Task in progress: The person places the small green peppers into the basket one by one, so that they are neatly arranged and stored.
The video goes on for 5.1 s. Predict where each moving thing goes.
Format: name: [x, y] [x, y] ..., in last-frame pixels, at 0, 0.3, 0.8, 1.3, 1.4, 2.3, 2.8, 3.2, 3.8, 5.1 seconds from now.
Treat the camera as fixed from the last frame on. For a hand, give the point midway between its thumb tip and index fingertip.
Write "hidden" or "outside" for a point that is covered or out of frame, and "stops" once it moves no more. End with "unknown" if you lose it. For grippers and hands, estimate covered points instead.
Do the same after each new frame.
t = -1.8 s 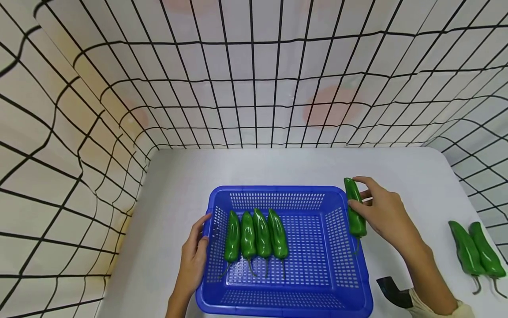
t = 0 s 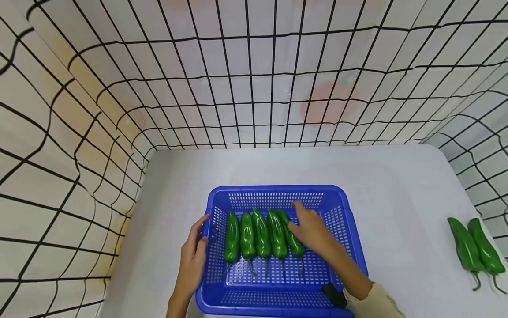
small green pepper: [466, 245] [466, 245] [466, 245] [460, 242] [459, 242] [449, 236] [428, 224] [394, 213] [344, 209] [307, 237]
right hand: [295, 212] [342, 200] [455, 213] [461, 227] [462, 228] [455, 219] [431, 207] [393, 196] [341, 191] [302, 218]

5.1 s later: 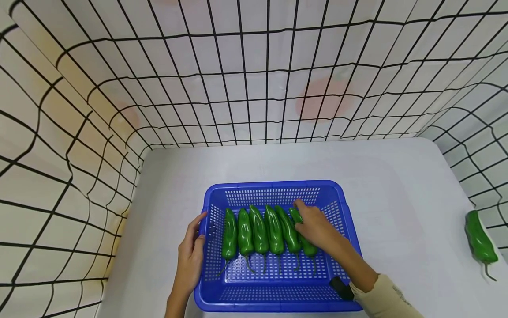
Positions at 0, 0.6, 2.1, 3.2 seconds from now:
plump green pepper: [480, 238] [480, 238] [468, 237] [382, 198]
right hand: [299, 214] [341, 189] [478, 225] [382, 183]

